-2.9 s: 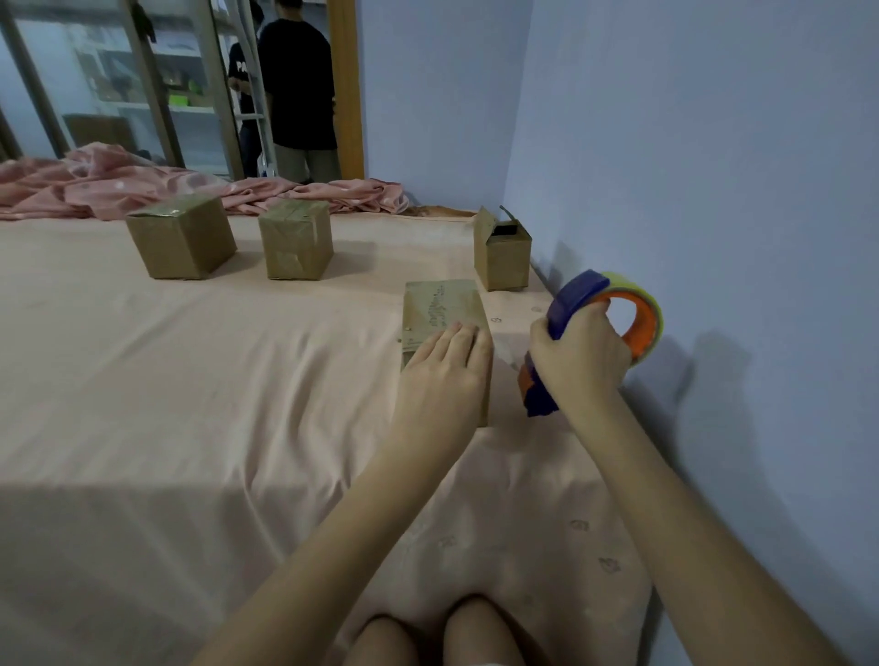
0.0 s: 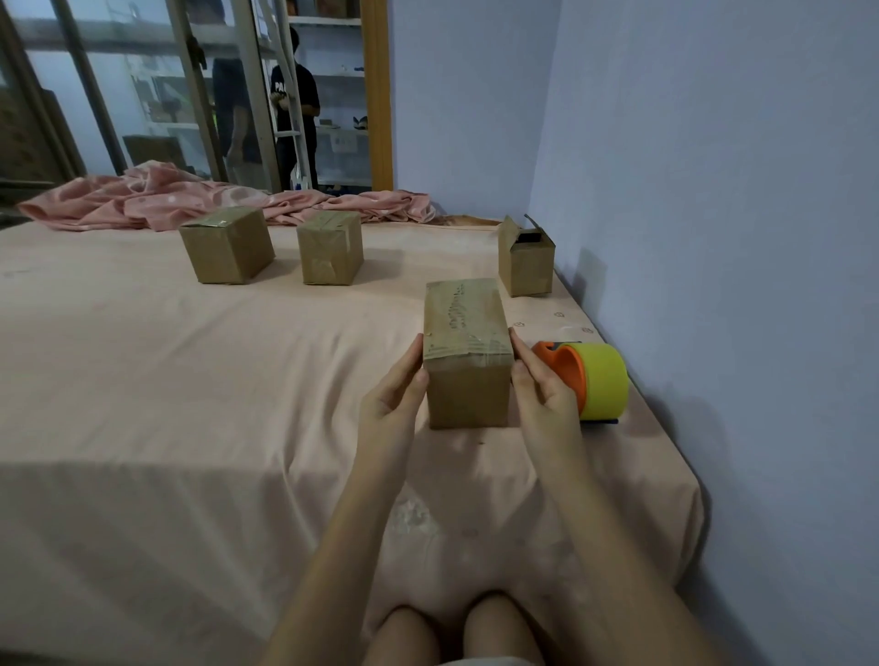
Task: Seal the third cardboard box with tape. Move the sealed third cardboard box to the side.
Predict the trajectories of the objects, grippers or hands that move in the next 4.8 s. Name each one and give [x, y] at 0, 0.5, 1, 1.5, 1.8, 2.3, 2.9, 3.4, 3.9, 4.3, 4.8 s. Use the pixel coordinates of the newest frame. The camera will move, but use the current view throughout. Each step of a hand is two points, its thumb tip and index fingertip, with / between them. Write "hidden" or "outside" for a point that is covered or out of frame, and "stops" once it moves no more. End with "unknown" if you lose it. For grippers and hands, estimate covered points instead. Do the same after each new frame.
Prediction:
small cardboard box with scribbled top: [467, 354] [458, 372] [460, 374] [457, 372] [459, 372] [458, 370] [461, 372] [461, 376] [449, 255] [433, 212] [429, 220]
left hand: [424, 368]/[422, 332] [422, 374]/[416, 340] [423, 371]/[418, 347] [452, 363]/[419, 339] [444, 370]/[419, 344] [435, 371]/[419, 345] [414, 377]/[408, 338] [457, 415]/[430, 370] [449, 307]/[419, 274] [441, 262]/[414, 244] [457, 255]/[414, 249]
right hand: [518, 368]/[512, 335] [504, 375]/[504, 343] [496, 382]/[500, 346] [489, 362]/[497, 337] [490, 368]/[499, 337] [478, 368]/[495, 342] [495, 368]/[498, 340] [466, 420]/[486, 378] [448, 304]/[480, 270] [440, 259]/[460, 241] [484, 250]/[508, 211]

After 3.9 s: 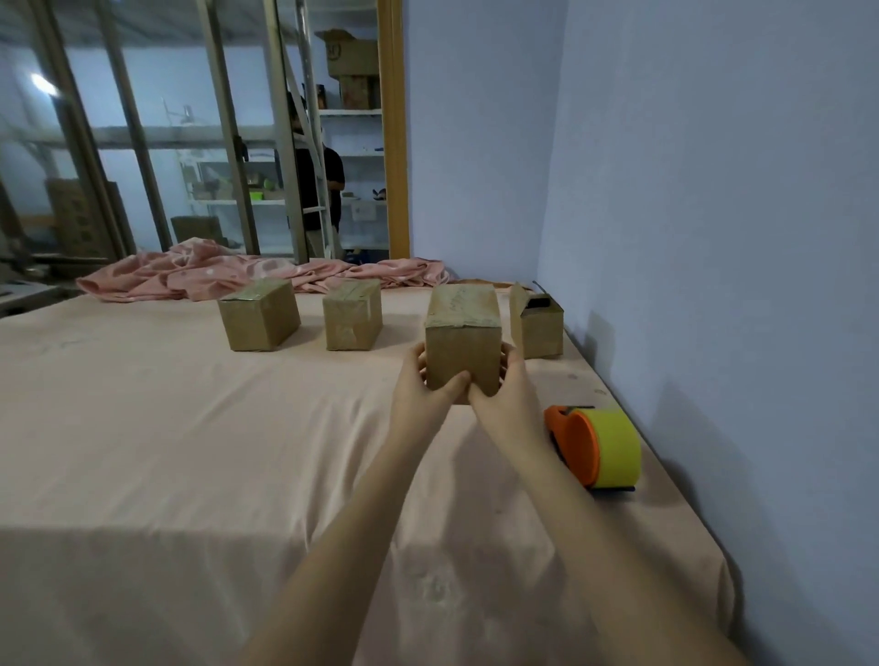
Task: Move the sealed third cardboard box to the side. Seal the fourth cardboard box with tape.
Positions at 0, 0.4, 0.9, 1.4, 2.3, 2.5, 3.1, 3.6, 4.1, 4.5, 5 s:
small cardboard box with scribbled top: [463, 336] [449, 294] [445, 297] [438, 302] [441, 316] stops
small cardboard box with printed flap: [537, 321] [537, 321] [537, 321] [532, 317] [514, 230] [480, 213] [471, 357] [475, 445] [486, 453] stops
left hand: [464, 374]/[435, 344] [455, 329]/[430, 312] [471, 321]/[430, 315] [461, 320]/[413, 312] [474, 243]/[422, 243] [473, 216]/[440, 224] [468, 377]/[432, 327] [448, 402]/[433, 389] [441, 414]/[459, 403] stops
right hand: [463, 372]/[492, 340] [455, 327]/[473, 309] [496, 316]/[517, 280] [512, 329]/[572, 309] [521, 241]/[565, 220] [510, 224]/[539, 207] [497, 313]/[515, 293] [496, 407]/[503, 392] [515, 414]/[513, 412] [516, 415]/[508, 406] [527, 413]/[509, 404]

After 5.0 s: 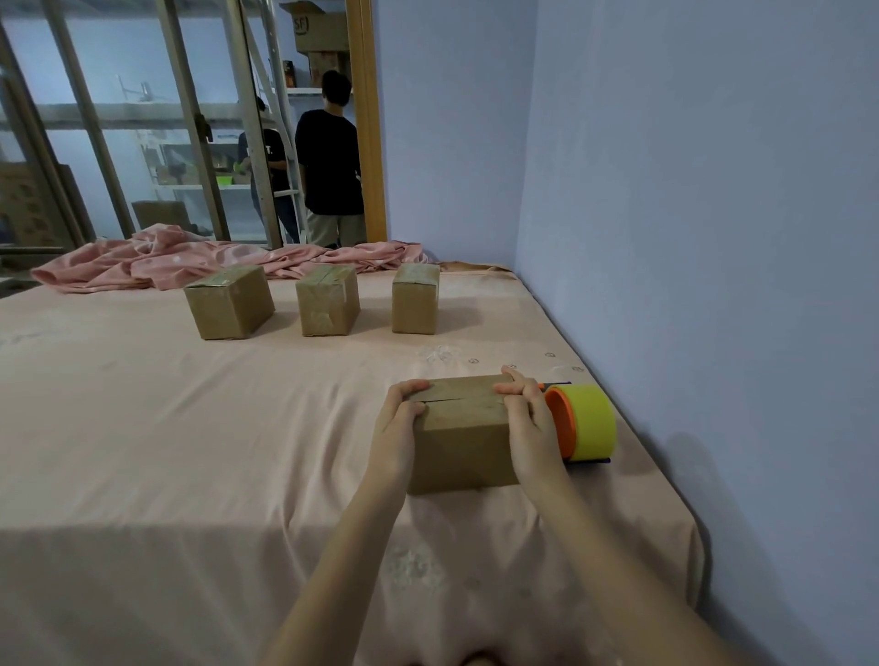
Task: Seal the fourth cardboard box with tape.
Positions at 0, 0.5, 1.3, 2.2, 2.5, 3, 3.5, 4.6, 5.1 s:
small cardboard box with printed flap: [463, 433] [464, 437] [464, 434] [486, 430] [483, 431] [463, 430] stops
blue and orange tape dispenser with yellow roll: [580, 422] [580, 422] [580, 422] [624, 326] [566, 325] [538, 349] [540, 347] [532, 327] [531, 327]
left hand: [417, 402]/[434, 384] [417, 404]/[431, 384] [451, 423]/[436, 392] [472, 412]/[455, 396] [459, 391]/[449, 396] [440, 372]/[458, 366] [459, 352]/[481, 365] [442, 355]/[446, 387] [439, 353]/[446, 386]
right hand: [506, 392]/[487, 384] [515, 391]/[490, 386] [522, 388]/[512, 382] [598, 340]/[611, 323] [627, 272]/[602, 265] [581, 320]/[582, 327] [585, 328]/[580, 332] [526, 297]/[560, 307] [524, 296]/[543, 301]

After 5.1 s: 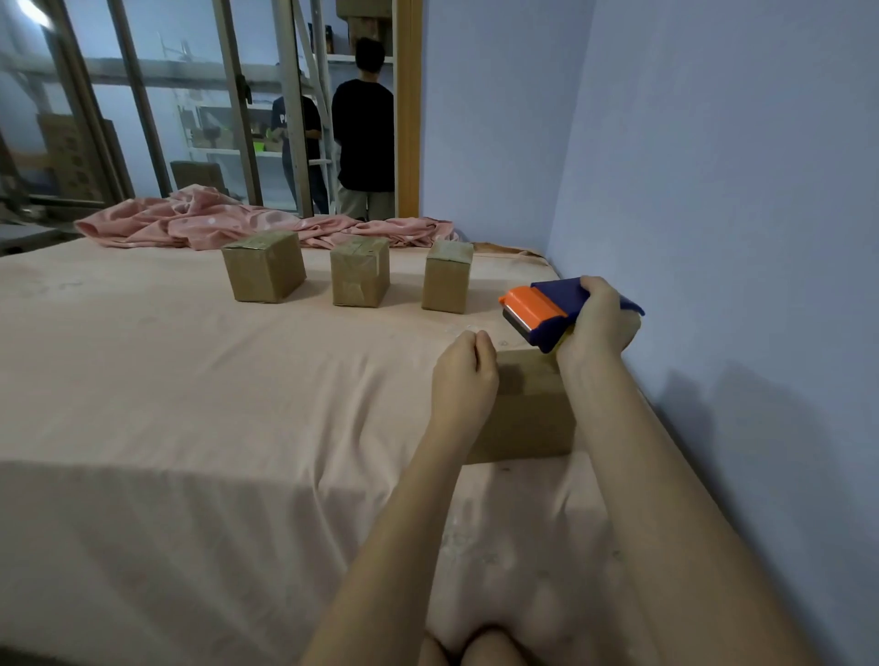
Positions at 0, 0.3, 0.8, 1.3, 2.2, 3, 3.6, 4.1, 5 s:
small cardboard box with printed flap: [522, 408] [522, 408] [522, 408] [522, 408] [522, 408] [522, 408] [493, 408] [482, 416] [498, 417]
blue and orange tape dispenser with yellow roll: [569, 313] [601, 289] [577, 319] [557, 312] [548, 314] [541, 308] [542, 310] [534, 324] [547, 325]
left hand: [479, 330]/[484, 364] [465, 328]/[481, 352] [458, 318]/[474, 352] [448, 332]/[451, 358] [465, 348]/[455, 364] [458, 363]/[451, 388] [459, 376]/[434, 352] [438, 379]/[430, 354] [455, 379]/[455, 358]
right hand: [571, 279]/[589, 285] [601, 250]/[630, 257] [569, 281]/[607, 284] [541, 277]/[577, 276] [512, 289]/[556, 271] [500, 289]/[537, 271] [503, 288]/[543, 269] [511, 290]/[548, 289] [519, 296]/[568, 288]

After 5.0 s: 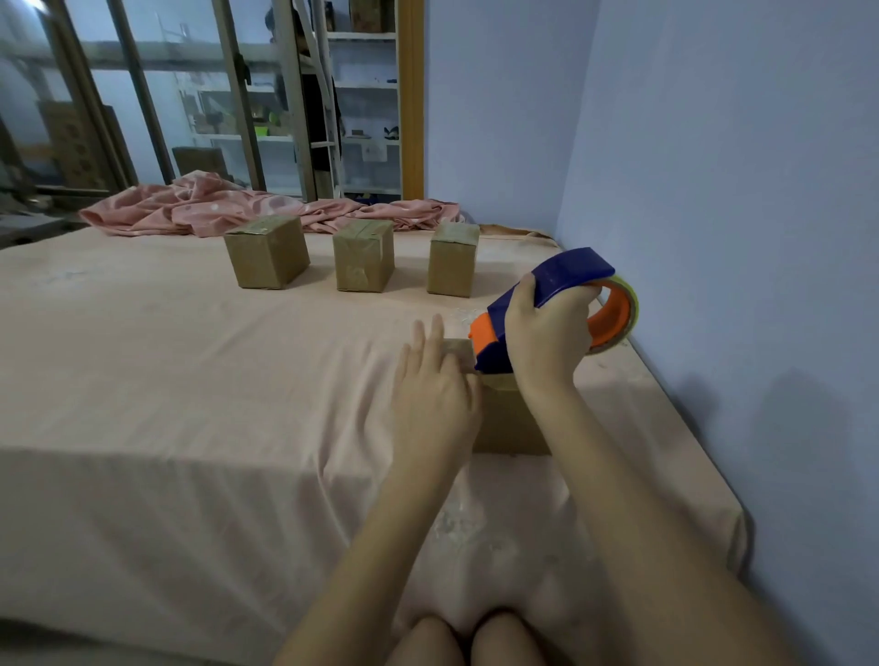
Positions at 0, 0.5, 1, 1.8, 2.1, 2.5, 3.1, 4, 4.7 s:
small cardboard box with printed flap: [503, 404] [513, 396] [513, 395] [502, 393] [460, 394] [461, 394] [464, 393] [436, 391] [432, 393]
blue and orange tape dispenser with yellow roll: [555, 308] [564, 302] [598, 292] [592, 292] [548, 292] [561, 302] [582, 302] [571, 329] [577, 315]
left hand: [460, 364]/[460, 343] [498, 370]/[468, 336] [496, 370]/[468, 341] [556, 389]/[505, 328] [508, 384]/[469, 323] [521, 389]/[475, 324] [523, 393]/[476, 327] [498, 382]/[461, 324] [517, 394]/[485, 324]
right hand: [526, 277]/[577, 268] [551, 265]/[583, 265] [563, 260]/[602, 248] [545, 270]/[594, 244] [500, 267]/[542, 245] [528, 270]/[572, 260] [582, 258]/[608, 263] [558, 291]/[596, 295] [585, 277]/[592, 281]

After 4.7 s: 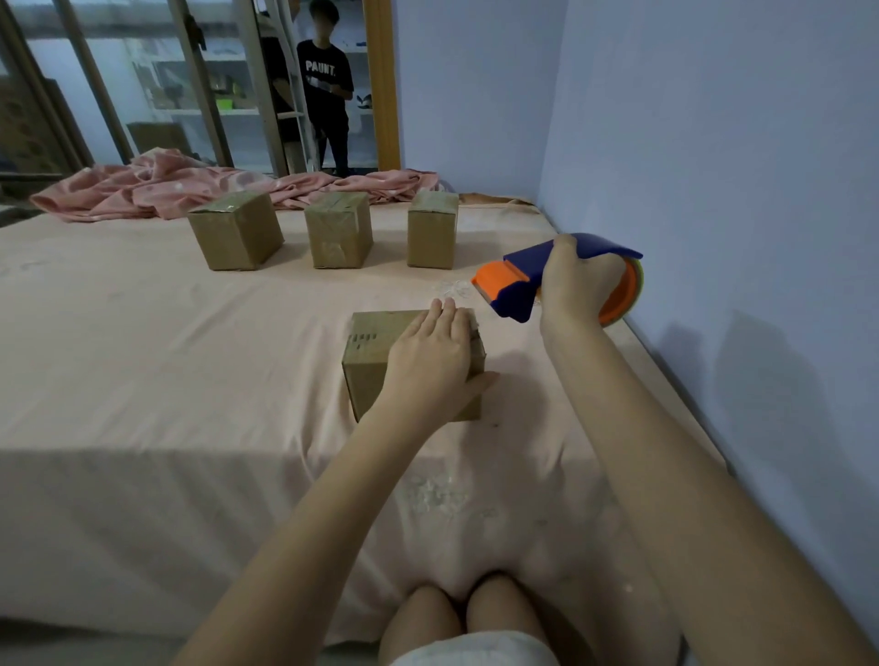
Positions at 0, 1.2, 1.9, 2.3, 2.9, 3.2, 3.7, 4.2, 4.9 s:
small cardboard box with printed flap: [413, 367] [416, 366] [415, 364] [429, 356] [451, 352] stops
blue and orange tape dispenser with yellow roll: [559, 279] [585, 295] [580, 332] [607, 287] [574, 314] [577, 350] stops
left hand: [501, 363]/[466, 293] [504, 361]/[469, 288] [504, 359]/[468, 290] [517, 351]/[478, 278] [534, 338]/[500, 275] [536, 337]/[499, 275] [535, 367]/[503, 278] [518, 366]/[499, 280] [411, 257]/[413, 237]
right hand: [566, 239]/[573, 244] [577, 256]/[603, 260] [556, 296]/[583, 301] [575, 258]/[590, 273] [566, 353]/[568, 331] [600, 391]/[581, 341] [507, 293]/[496, 286] [514, 305]/[502, 301] [512, 372]/[518, 353]

